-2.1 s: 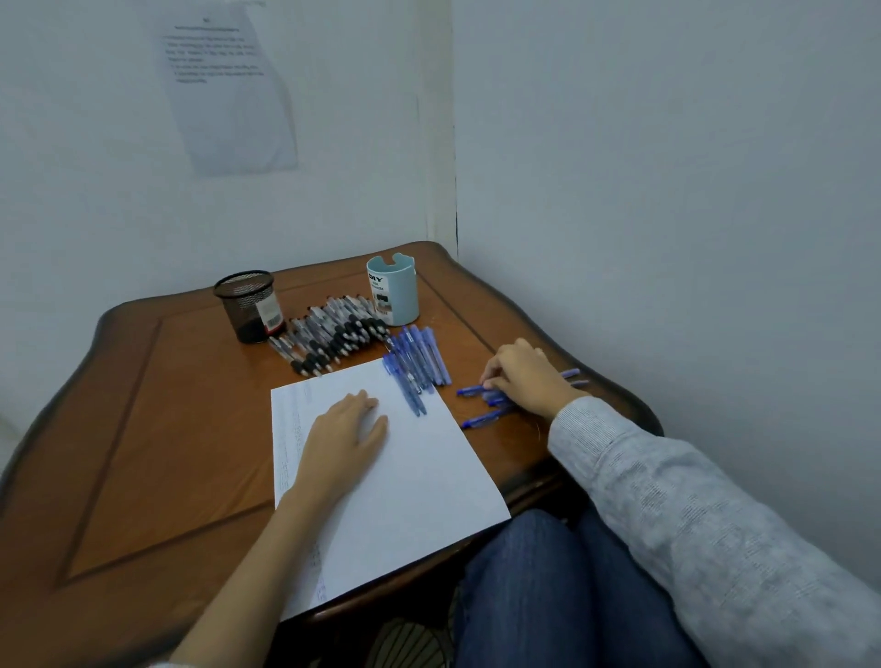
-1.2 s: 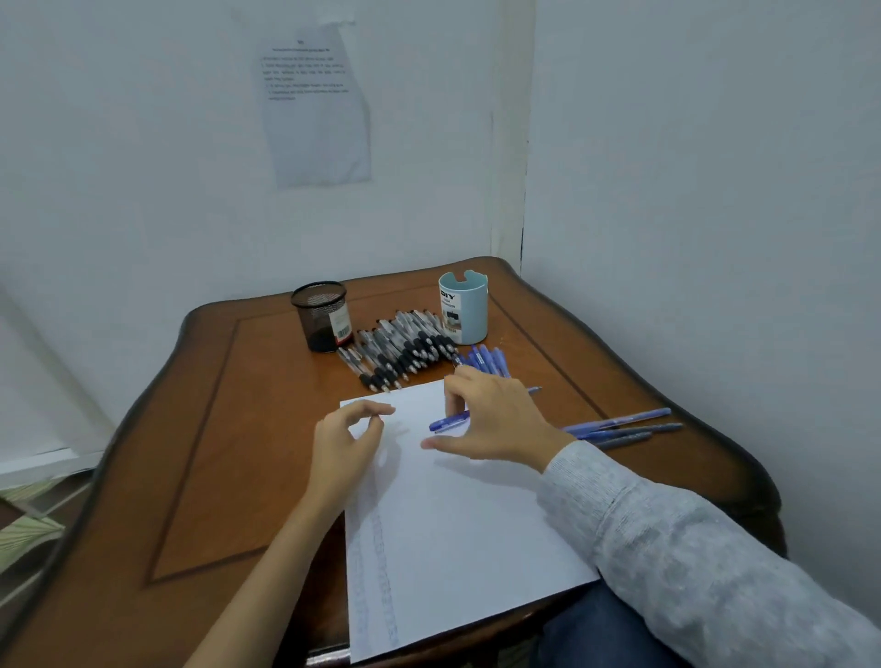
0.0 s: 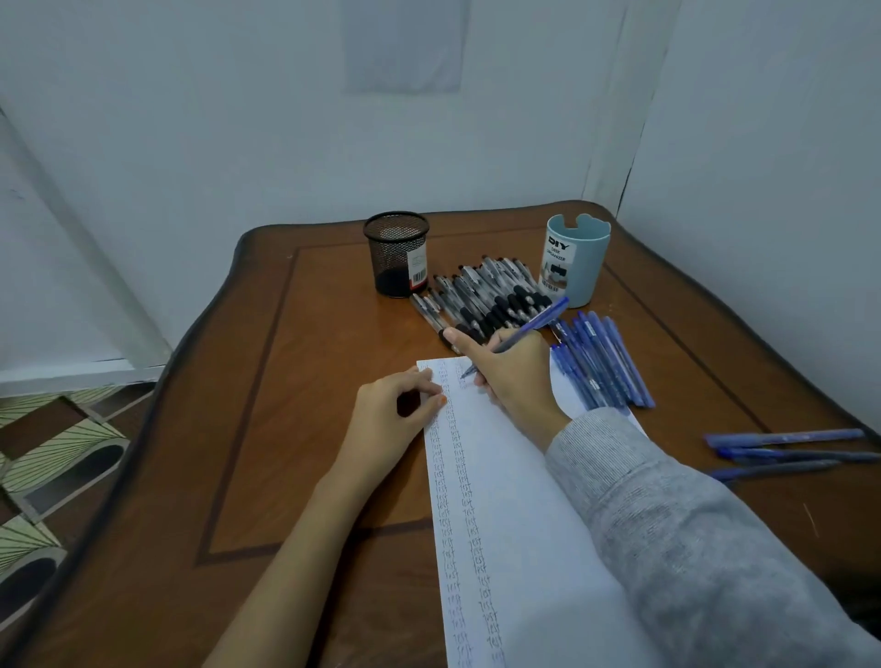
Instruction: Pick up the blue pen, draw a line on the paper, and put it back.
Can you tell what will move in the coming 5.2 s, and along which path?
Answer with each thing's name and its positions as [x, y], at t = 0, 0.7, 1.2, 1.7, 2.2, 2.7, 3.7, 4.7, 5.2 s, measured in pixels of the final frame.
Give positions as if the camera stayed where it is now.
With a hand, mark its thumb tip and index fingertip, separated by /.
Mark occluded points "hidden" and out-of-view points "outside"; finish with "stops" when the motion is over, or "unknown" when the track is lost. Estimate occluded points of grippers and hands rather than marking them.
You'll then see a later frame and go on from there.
blue ballpoint pen: [516, 337] [509, 344] [513, 341] [515, 342] [528, 338] [485, 355] [562, 323] hidden hidden
pale lavender-blue pen: [785, 438] [785, 438] [785, 438] [785, 438] [785, 438] [785, 438] [785, 438] [785, 438] [734, 402]
translucent blue pen cap: [730, 441] [730, 441] [730, 441] [730, 441] [730, 441] [730, 441] [730, 441] [730, 441] [697, 395]
left hand: [439, 398]/[440, 386] [439, 397]/[441, 385] [440, 397]/[442, 386] [440, 397]/[441, 386] [441, 398]/[441, 388] [441, 398]/[442, 390] [450, 401]/[443, 381] [458, 404]/[446, 384] [463, 411]/[450, 385]
right hand: [448, 326]/[480, 361] [474, 350]/[486, 368] [474, 349]/[486, 367] [480, 350]/[493, 368] [479, 339]/[492, 361] [471, 317]/[468, 329] [569, 337]/[563, 350] [712, 399]/[696, 391] [702, 405]/[703, 404]

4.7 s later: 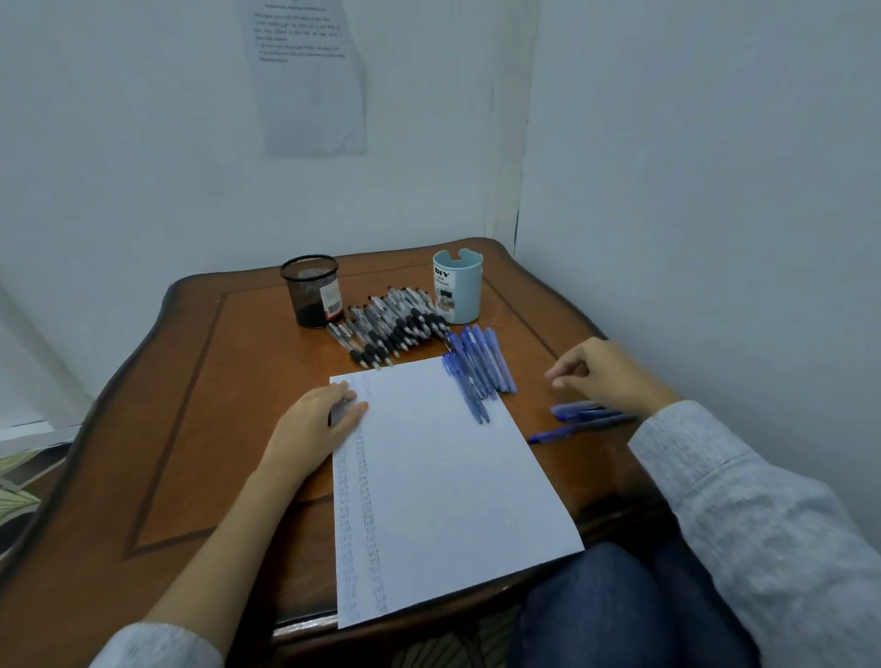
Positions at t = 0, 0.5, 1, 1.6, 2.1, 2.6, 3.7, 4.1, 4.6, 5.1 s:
pale lavender-blue pen: [589, 406] [571, 380] [502, 401] [507, 412] [430, 340] [406, 341] stops
translucent blue pen cap: [569, 409] [537, 376] [452, 397] stops
left hand: [362, 406]/[355, 393] [366, 411]/[357, 393] [363, 408]/[357, 391] [362, 404]/[357, 386] [356, 400]/[355, 388] [349, 396]/[352, 391] [350, 394]/[352, 391] [351, 395]/[352, 390] [346, 394]/[353, 389] [332, 393]/[343, 384]
right hand: [551, 379]/[542, 375] [542, 383]/[543, 383] [451, 390]/[465, 392] [481, 358]/[457, 349] [396, 325]/[379, 346] [356, 349]/[374, 371] [382, 369]/[390, 376] [382, 367]/[393, 375] [382, 367]/[393, 374] [374, 343]/[386, 364]

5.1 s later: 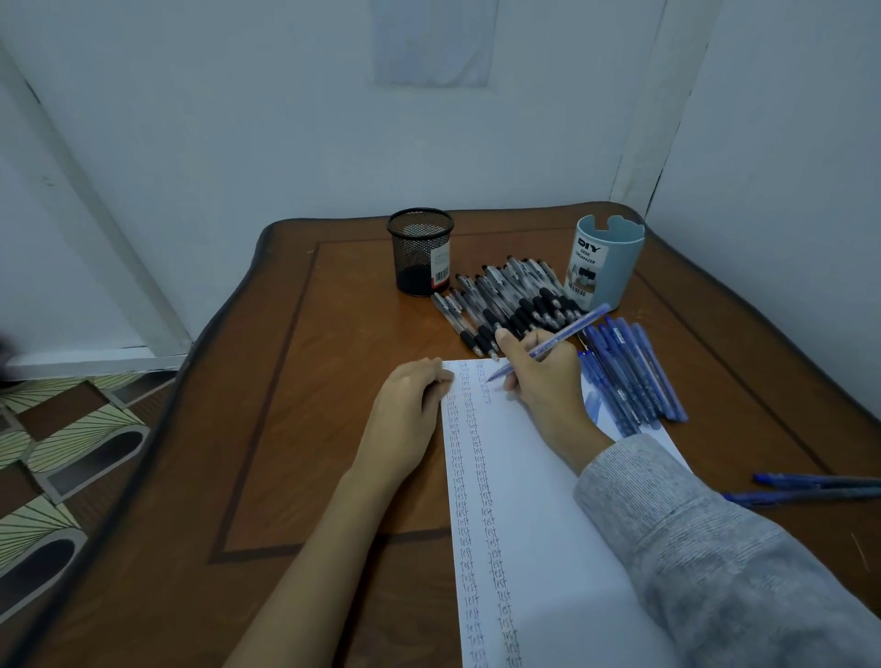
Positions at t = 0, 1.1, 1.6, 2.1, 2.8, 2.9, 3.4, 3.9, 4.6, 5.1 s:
pale lavender-blue pen: [549, 343] [705, 361] [703, 360] [700, 369] [675, 333] [685, 350] [677, 373] stops
translucent blue pen cap: [593, 406] hidden [597, 384] [615, 382] [645, 296] [664, 320] [654, 338] stops
blue ballpoint pen: [829, 482] [829, 482] [829, 482] [829, 482] [829, 482] [829, 482] [829, 482] [780, 472] [698, 424] [579, 360]
left hand: [442, 383]/[453, 372] [615, 392]/[578, 381] [612, 386]/[617, 372] [638, 387]/[657, 375] [557, 394]/[546, 352] [554, 406]/[539, 369] [558, 408]/[542, 374] [556, 411]/[539, 378] [527, 412]/[538, 387] [463, 379]/[483, 365]
right hand: [501, 329]/[516, 360] [686, 360]/[672, 356] [698, 350]/[676, 354] [691, 369]/[678, 363] [687, 368]/[689, 358] [691, 369]/[692, 367] [701, 371]/[698, 392] [768, 469]/[754, 453] [610, 438]/[647, 442] [588, 282]/[532, 360]

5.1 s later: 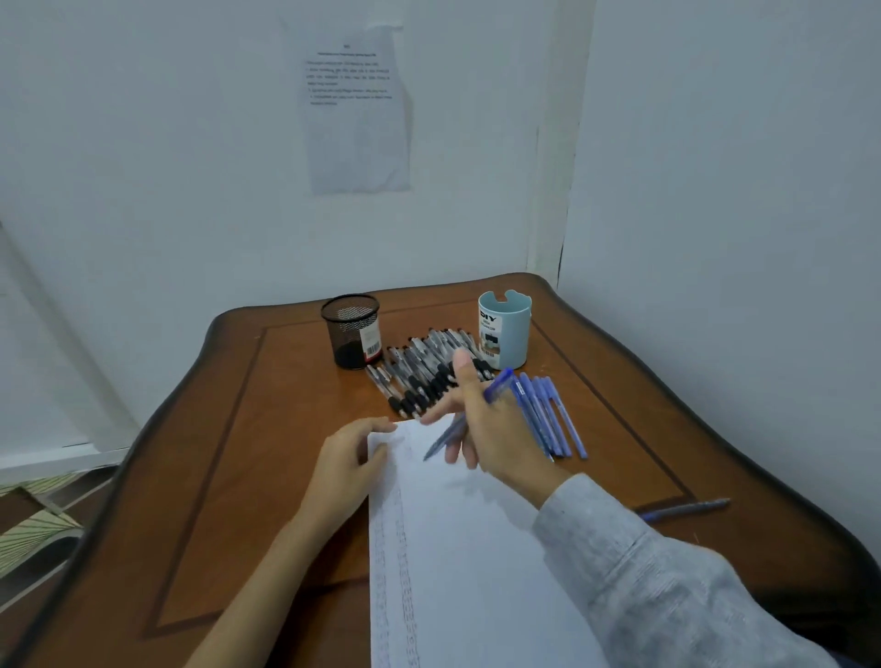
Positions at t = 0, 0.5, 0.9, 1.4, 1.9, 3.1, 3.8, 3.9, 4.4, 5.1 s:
blue ballpoint pen: [468, 415] [463, 399] [449, 410] [447, 415] [449, 415] [450, 414] [436, 421] [430, 421] [420, 411] [539, 406]
left hand: [384, 441]/[401, 427] [388, 450]/[390, 442] [387, 447]/[388, 439] [385, 447]/[386, 439] [386, 446]/[387, 439] [387, 445]/[388, 440] [386, 446]/[387, 440] [386, 446]/[387, 440] [386, 449]/[386, 445] [418, 469]/[405, 447]
right hand: [454, 354]/[425, 418] [444, 373]/[421, 419] [410, 396]/[434, 427] [427, 415]/[435, 432] [425, 417]/[436, 433] [427, 416]/[436, 433] [433, 382]/[415, 395] [423, 386]/[408, 393] [410, 410]/[401, 384] [517, 406]/[529, 403]

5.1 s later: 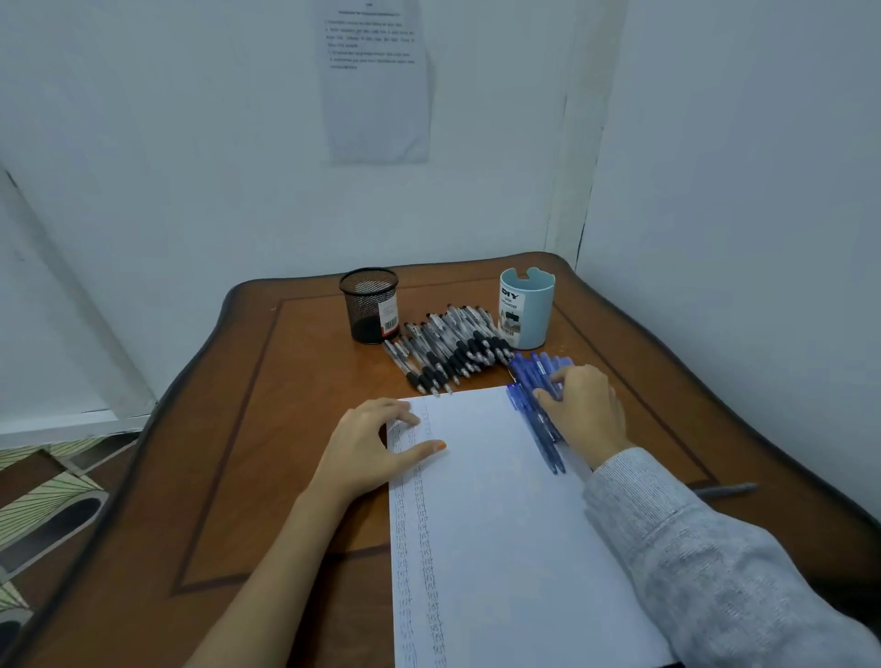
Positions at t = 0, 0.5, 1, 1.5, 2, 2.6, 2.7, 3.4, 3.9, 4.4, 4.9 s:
blue ballpoint pen: [702, 493] [702, 493] [679, 474] [621, 446] [522, 415] [478, 378] [472, 386] [468, 393] [469, 393] [471, 391] [487, 378]
left hand: [439, 444]/[424, 423] [444, 449]/[421, 425] [440, 449]/[419, 430] [434, 438]/[421, 421] [426, 430]/[420, 417] [416, 425]/[414, 415] stops
right hand: [539, 386]/[550, 382] [609, 463]/[606, 457] [624, 481]/[633, 469] [536, 446]/[569, 450] [507, 348]/[473, 371] [421, 372]/[438, 396] [415, 383]/[438, 408] [437, 408]/[446, 419] [438, 408]/[447, 416] [442, 408]/[455, 416] [450, 373]/[455, 398]

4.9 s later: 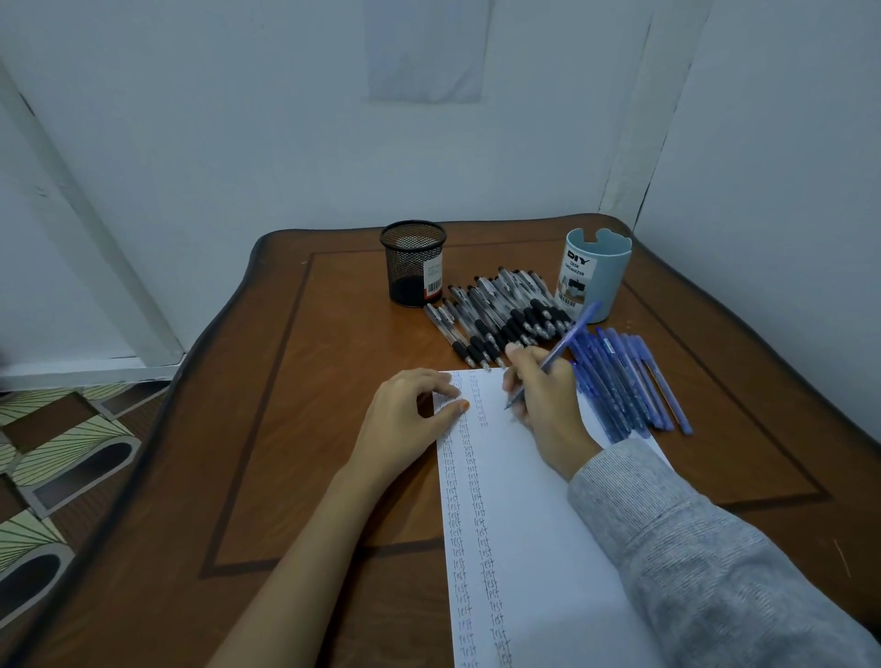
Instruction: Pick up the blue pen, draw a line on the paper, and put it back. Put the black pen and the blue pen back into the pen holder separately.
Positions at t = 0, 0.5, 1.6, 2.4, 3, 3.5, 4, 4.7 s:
blue ballpoint pen: [553, 354] [519, 378] [649, 373] hidden hidden hidden hidden hidden
black mesh pen holder: [414, 263] [414, 263] [414, 263] [414, 263] [411, 263] [410, 345] [399, 361] [404, 360]
left hand: [465, 401]/[460, 390] [450, 395]/[450, 388] [487, 415]/[465, 386] [410, 323]/[394, 313] [440, 271]/[388, 246] [454, 362]/[390, 307] [439, 383]/[372, 331] [445, 381]/[381, 329]
right hand: [509, 345]/[515, 375] [510, 337]/[495, 334] [633, 353]/[644, 359] [475, 390]/[485, 373] [478, 401]/[488, 389] [521, 396]/[509, 386] [517, 337]/[506, 337] [468, 311]/[515, 257]

